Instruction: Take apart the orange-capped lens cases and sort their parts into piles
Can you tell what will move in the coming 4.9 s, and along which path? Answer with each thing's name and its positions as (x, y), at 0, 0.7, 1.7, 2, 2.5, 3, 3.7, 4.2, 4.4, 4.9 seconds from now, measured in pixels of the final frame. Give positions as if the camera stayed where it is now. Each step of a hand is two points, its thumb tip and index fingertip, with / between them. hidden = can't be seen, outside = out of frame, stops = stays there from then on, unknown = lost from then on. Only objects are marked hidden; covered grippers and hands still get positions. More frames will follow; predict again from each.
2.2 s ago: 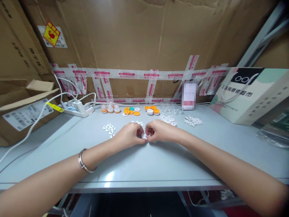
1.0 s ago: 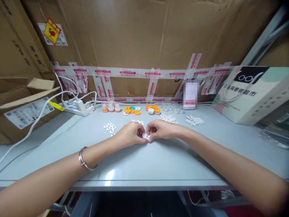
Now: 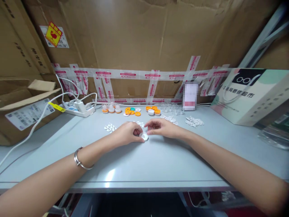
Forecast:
white round cap plate: (144, 137) (146, 136) (147, 136) (147, 137) (146, 137) (144, 136) (148, 124) (150, 122) (149, 117) (134, 109)
larger white gear: hidden hidden hidden hidden hidden hidden (144, 136) (138, 137) (136, 137) (118, 132)
left hand: (145, 141)/(143, 136) (145, 135)/(140, 136) (143, 136)/(142, 137) (144, 137)/(142, 138) (145, 135)/(143, 136) (93, 116)/(94, 117) (110, 111)/(105, 113) (144, 138)/(147, 139) (135, 134)/(136, 139) (118, 131)/(119, 133)
right hand: (146, 133)/(144, 127) (146, 140)/(145, 137) (146, 141)/(146, 138) (147, 140)/(146, 137) (146, 140)/(146, 138) (147, 140)/(145, 135) (149, 128)/(148, 124) (152, 126)/(151, 123) (150, 120)/(150, 117) (133, 111)/(136, 109)

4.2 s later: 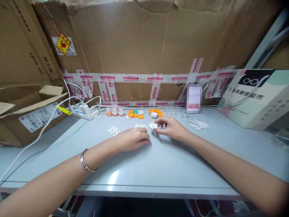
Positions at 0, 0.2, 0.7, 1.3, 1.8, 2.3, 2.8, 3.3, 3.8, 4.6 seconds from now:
white round cap plate: (153, 125) (153, 120) (137, 112) (139, 112) stops
larger white gear: (142, 140) (140, 140) (122, 135) hidden hidden hidden hidden hidden hidden hidden
orange lens case cap: (109, 114) (109, 114) (109, 114) (109, 114) (110, 114) (124, 110) (147, 135) (147, 136) (150, 138) (149, 138)
clear lens case cup: (109, 110) (109, 110) (109, 110) (109, 110) (110, 110) (123, 106) (152, 131) (152, 133) (159, 124) (176, 112)
left hand: (147, 141)/(150, 143) (138, 137)/(140, 142) (121, 134)/(123, 136) (115, 118)/(114, 119) (113, 114)/(108, 114) (128, 111)/(124, 112) (153, 138)/(149, 138) (155, 143)/(149, 138) (153, 144)/(150, 140) (152, 145)/(150, 137)
right hand: (155, 129)/(154, 126) (153, 123)/(153, 120) (136, 114)/(139, 112) (138, 112)/(140, 111) (158, 128)/(156, 127) (158, 129)/(155, 129) (153, 135)/(151, 128) (147, 140)/(152, 134) (153, 128)/(152, 123) (172, 114)/(173, 111)

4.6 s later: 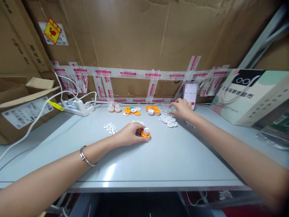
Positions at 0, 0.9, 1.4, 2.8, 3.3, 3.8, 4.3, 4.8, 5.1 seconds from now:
white lens basket cover: (146, 130) (145, 131) (144, 128) (148, 127) (149, 125) (173, 120) hidden hidden hidden
white lens basket cover: hidden hidden hidden hidden (143, 125) (141, 118) (146, 125) (148, 127) (149, 127)
white lens holder stem: (146, 131) (145, 132) (144, 130) (147, 127) (142, 125) (141, 118) (146, 125) (147, 127) (149, 127)
left hand: (149, 141)/(146, 134) (145, 142)/(148, 135) (147, 141)/(145, 133) (145, 127)/(147, 127) (146, 126)/(149, 125) (142, 121)/(145, 117) (148, 125)/(146, 125) (145, 129)/(145, 129) (145, 129)/(147, 128)
right hand: (169, 111)/(170, 108) (144, 137)/(144, 134) (143, 132)/(142, 131) (148, 123)/(146, 125) (146, 124)/(146, 128) (172, 120)/(174, 121) (154, 121)/(151, 123) (149, 126)/(146, 127) (150, 126)/(147, 126)

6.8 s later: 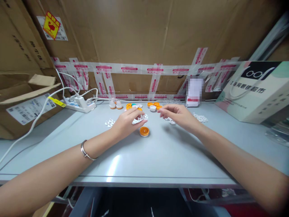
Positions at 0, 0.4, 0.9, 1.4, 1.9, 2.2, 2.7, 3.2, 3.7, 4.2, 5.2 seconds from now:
orange lens case cap: (144, 131) (144, 131) (145, 131) (145, 130) (149, 119) (153, 119) (152, 124) (160, 110) (153, 114) stops
white lens holder stem: (158, 111) (164, 105) (196, 114) hidden hidden hidden hidden hidden hidden hidden hidden
white round cap plate: (144, 135) (144, 135) (144, 135) (145, 133) (146, 120) (149, 121) (149, 126) (149, 131) (147, 133) stops
left hand: (146, 121)/(145, 116) (152, 129)/(151, 116) (147, 143)/(147, 126) (147, 136)/(144, 131) (149, 125)/(150, 117) (153, 126)/(151, 118) (153, 133)/(149, 126) (151, 136)/(150, 129) (149, 139)/(148, 132) (149, 138)/(148, 132) (149, 135)/(146, 135)
right hand: (160, 111)/(159, 114) (168, 105)/(167, 106) (196, 112)/(200, 113) (146, 137)/(146, 127) (150, 125)/(149, 118) (151, 126)/(153, 117) (152, 130)/(151, 124) (159, 113)/(159, 109) (152, 115)/(152, 113) (151, 113)/(151, 109) (148, 139)/(148, 134)

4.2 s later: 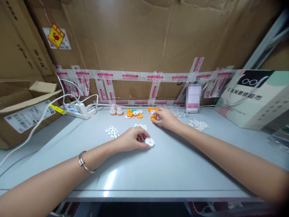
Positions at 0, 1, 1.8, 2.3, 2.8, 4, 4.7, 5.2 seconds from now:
small white gear: hidden hidden (130, 122) (142, 128) hidden hidden hidden hidden
left hand: (151, 148)/(151, 141) (151, 144)/(148, 143) (135, 124)/(137, 124) (141, 126)/(143, 128) (152, 146)/(150, 140) (149, 145)/(148, 143) (150, 146)/(146, 143) (150, 142)/(149, 143)
right hand: (152, 120)/(153, 116) (151, 149)/(150, 142) (152, 147)/(150, 142) (152, 148)/(150, 142) (151, 149)/(149, 140) (150, 128)/(150, 129) (151, 149)/(146, 137) (151, 147)/(149, 143)

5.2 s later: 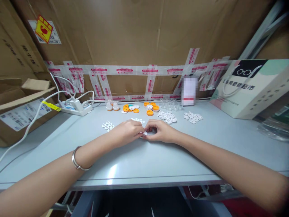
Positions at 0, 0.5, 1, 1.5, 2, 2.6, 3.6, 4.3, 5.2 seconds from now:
white round cap plate: (144, 134) (146, 133) (146, 134) (142, 133) (143, 129) (161, 102) (136, 108) stops
larger white gear: hidden hidden hidden hidden (142, 135) (144, 136) (116, 130) hidden hidden
orange-capped clear lens case: (109, 107) (109, 107) (109, 107) (109, 107) (109, 107) (109, 107) (109, 107) (108, 106) (143, 125)
left hand: (143, 133)/(143, 135) (143, 135)/(139, 136) (145, 133)/(143, 134) (91, 116)/(91, 118) (93, 114)/(95, 117) (144, 136)/(147, 137) (114, 128)/(118, 131) (108, 105)/(105, 100) (145, 132)/(142, 127)
right hand: (144, 138)/(143, 135) (145, 137)/(145, 134) (146, 137)/(145, 134) (144, 138)/(143, 134) (144, 133)/(144, 129) (162, 103)/(163, 103) (135, 109)/(138, 107) (149, 111)/(147, 111) (151, 123)/(150, 120)

